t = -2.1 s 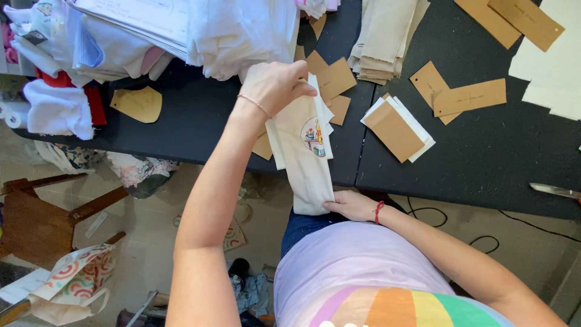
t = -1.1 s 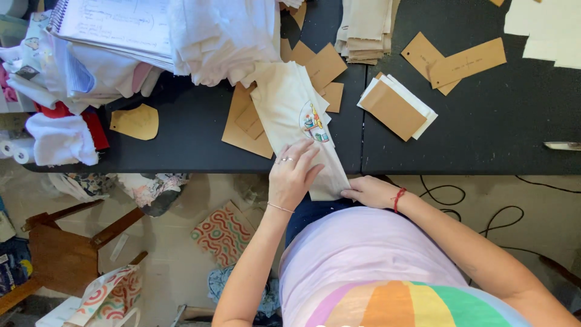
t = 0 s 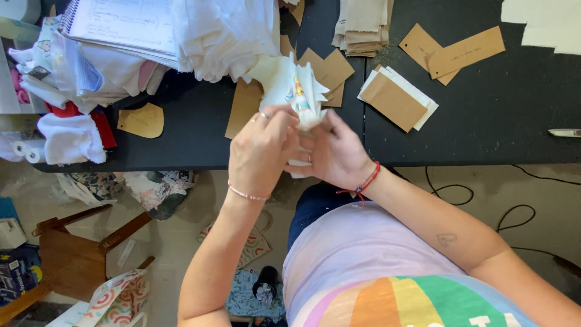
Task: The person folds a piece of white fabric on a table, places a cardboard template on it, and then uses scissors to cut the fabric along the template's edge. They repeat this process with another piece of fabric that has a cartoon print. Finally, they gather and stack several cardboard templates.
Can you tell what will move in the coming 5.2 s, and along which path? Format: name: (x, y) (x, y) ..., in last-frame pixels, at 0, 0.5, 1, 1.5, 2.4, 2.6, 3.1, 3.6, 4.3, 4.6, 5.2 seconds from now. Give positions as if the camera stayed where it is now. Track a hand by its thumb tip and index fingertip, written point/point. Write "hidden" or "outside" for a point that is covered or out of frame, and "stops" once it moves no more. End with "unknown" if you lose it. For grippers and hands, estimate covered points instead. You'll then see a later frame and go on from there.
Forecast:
cream fabric with cartoon print: (292, 95) (352, 108) (478, 100) (512, 110) (429, 135) (424, 132) (424, 128) (423, 126) (446, 122) stops
small grey fabric pieces: hidden hidden hidden hidden (475, 129) (475, 129) (475, 129) (475, 129) (506, 126) (513, 132) (485, 126)
left hand: (289, 127)/(291, 127) (368, 164)/(328, 106) (517, 141)/(500, 87) (530, 117)/(532, 97) (332, 163)/(321, 160) (359, 148)/(353, 141) (451, 139)/(432, 134) (458, 138)/(445, 134) (475, 143)/(467, 141) (542, 171)/(541, 162) (455, 138)/(445, 122)
right hand: (327, 108)/(303, 130) (356, 150)/(343, 133) (516, 121)/(483, 94) (550, 111)/(539, 83) (529, 133)/(543, 124) (469, 151)/(477, 141) (470, 150)/(477, 149) (465, 150)/(476, 142) outside (550, 150)/(537, 121) (511, 129)/(506, 111)

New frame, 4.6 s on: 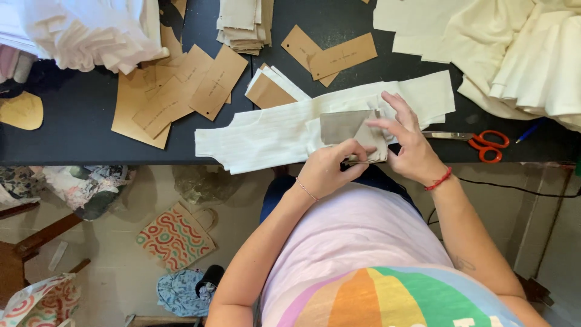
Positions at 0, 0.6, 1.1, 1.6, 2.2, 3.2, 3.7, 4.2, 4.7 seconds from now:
small grey fabric pieces: (350, 130) (349, 125) (359, 126) (296, 71) (243, 12) stops
small white fabric pieces: (287, 84) (287, 84) (287, 84) (287, 84) (286, 85) (314, 70) (349, 99) hidden hidden
small white fabric piece: hidden hidden hidden hidden hidden (279, 68) (279, 68) (265, 73) (328, 119)
brown cardboard template: (268, 93) (268, 93) (268, 93) (268, 93) (269, 93) (182, 80) stops
left hand: (369, 167)/(366, 158) (319, 135)/(312, 120) (341, 136)/(332, 128) (267, 100)/(255, 100) (257, 101)/(237, 82) (219, 77)/(218, 74) (250, 68)/(235, 60) (171, 103)/(145, 98) (227, 139)/(195, 127)
right hand: (386, 148)/(367, 120) (366, 128)/(363, 111) (363, 130)/(363, 113) (305, 60)/(305, 34) (269, 78)/(262, 69) (303, 69)/(304, 38) (345, 102)/(351, 75) (282, 88)/(285, 79) (338, 119)/(334, 100)

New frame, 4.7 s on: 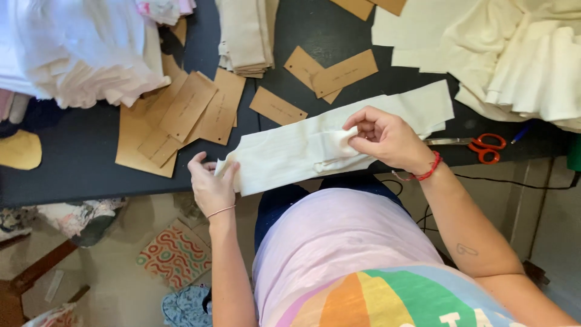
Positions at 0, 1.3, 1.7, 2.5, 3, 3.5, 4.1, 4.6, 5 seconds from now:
cream fabric with cartoon print: (331, 143) (343, 134) (351, 139) hidden hidden hidden hidden hidden hidden
brown cardboard template: (189, 106) (189, 106) (189, 106) (189, 106) (189, 106) (197, 100) (237, 118) (261, 110) hidden
brown cardboard template with hole: (278, 107) (278, 107) (278, 107) (278, 107) (283, 126) (188, 116) (214, 125) (246, 136) (266, 132)
bunch of brown cardboard templates: (341, 74) (341, 74) (341, 74) (341, 74) (328, 82) (303, 74) (286, 110) (296, 102) (279, 113)
left hand: (237, 164)/(204, 155) (353, 188)/(350, 179) (342, 153)/(316, 144) (430, 147)/(429, 130) (287, 106)/(287, 105) (192, 120)/(171, 110) (211, 129)/(194, 122) (233, 126)/(221, 109) (256, 123)/(243, 110)
right hand: (350, 142)/(344, 124) (374, 138)/(380, 135) (373, 153)/(392, 151) unknown

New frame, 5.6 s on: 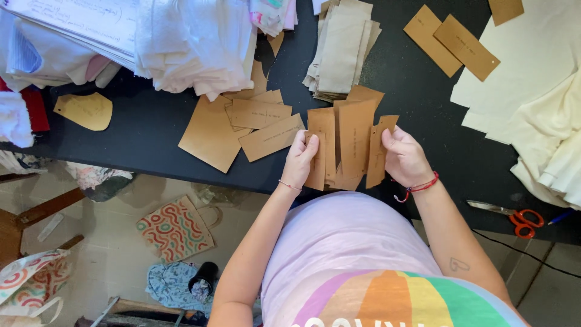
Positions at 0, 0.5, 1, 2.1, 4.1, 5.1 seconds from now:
brown cardboard template with hole: (317, 162) (330, 150) (331, 148) hidden hidden hidden
bunch of brown cardboard templates: (354, 144) (350, 143) (348, 130) (342, 142) (305, 139) (309, 136)
pair of brown cardboard templates: (451, 44) (451, 44) (451, 44) (451, 44) (451, 44) outside
long brown cardboard templates: (506, 11) (506, 11) (506, 11) (506, 11) (506, 11) outside
left hand: (313, 137)/(317, 136) (341, 145)/(331, 119) (325, 130)/(325, 117) (337, 131)/(338, 122) (303, 135)/(295, 132) (306, 135)/(295, 130)
right hand: (382, 128)/(371, 118) (350, 147)/(365, 120) (365, 133)/(370, 114) (352, 157)/(352, 131) outside outside

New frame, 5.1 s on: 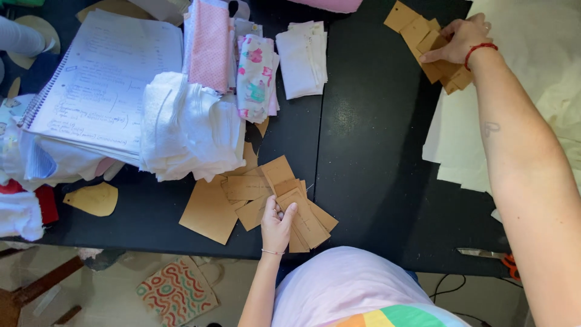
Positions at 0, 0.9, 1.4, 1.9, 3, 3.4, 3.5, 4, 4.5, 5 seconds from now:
bunch of brown cardboard templates: (297, 207) (341, 176) (328, 188) (313, 217) (321, 207) (326, 207) (325, 207) (328, 213) (326, 216) (333, 208)
labelled brown cardboard templates: (249, 195) (249, 195) (265, 198) hidden hidden hidden hidden hidden hidden hidden
left hand: (294, 206)/(283, 200) (286, 201)/(283, 187) (260, 222)/(241, 190) (304, 217)/(308, 208) (307, 217)/(303, 200) (305, 216)/(304, 197) (303, 215)/(305, 195) (296, 216)/(311, 208) (300, 219)/(318, 213) (299, 218)/(312, 207)
right hand: (417, 60)/(447, 30) (361, 195)/(358, 168) (361, 202)/(356, 194) (326, 214)/(322, 213) (338, 213)/(342, 214) (345, 211)/(347, 211) (339, 213)/(339, 213) (342, 210)/(340, 213) (335, 215)/(336, 218) (363, 200)/(369, 194)

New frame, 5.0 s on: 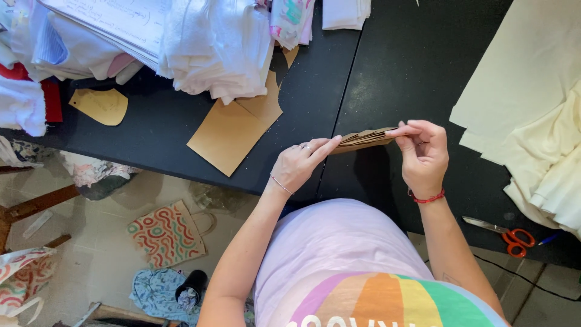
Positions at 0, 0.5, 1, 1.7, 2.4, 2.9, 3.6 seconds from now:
bunch of brown cardboard templates: (363, 140) (370, 140) (374, 136) (367, 137) (361, 143) (323, 140) (299, 219)
left hand: (322, 150)/(339, 139) (324, 150)/(337, 141) (324, 148)/(339, 136) (326, 147)/(353, 133) (325, 154)/(339, 142) (311, 149)/(317, 141) (296, 226)/(289, 211)
right hand: (400, 132)/(407, 125) (402, 145)/(413, 112) (412, 131)/(412, 127) (390, 141)/(387, 123) (377, 147)/(392, 117) (355, 171)/(362, 141) (309, 227)/(304, 205)

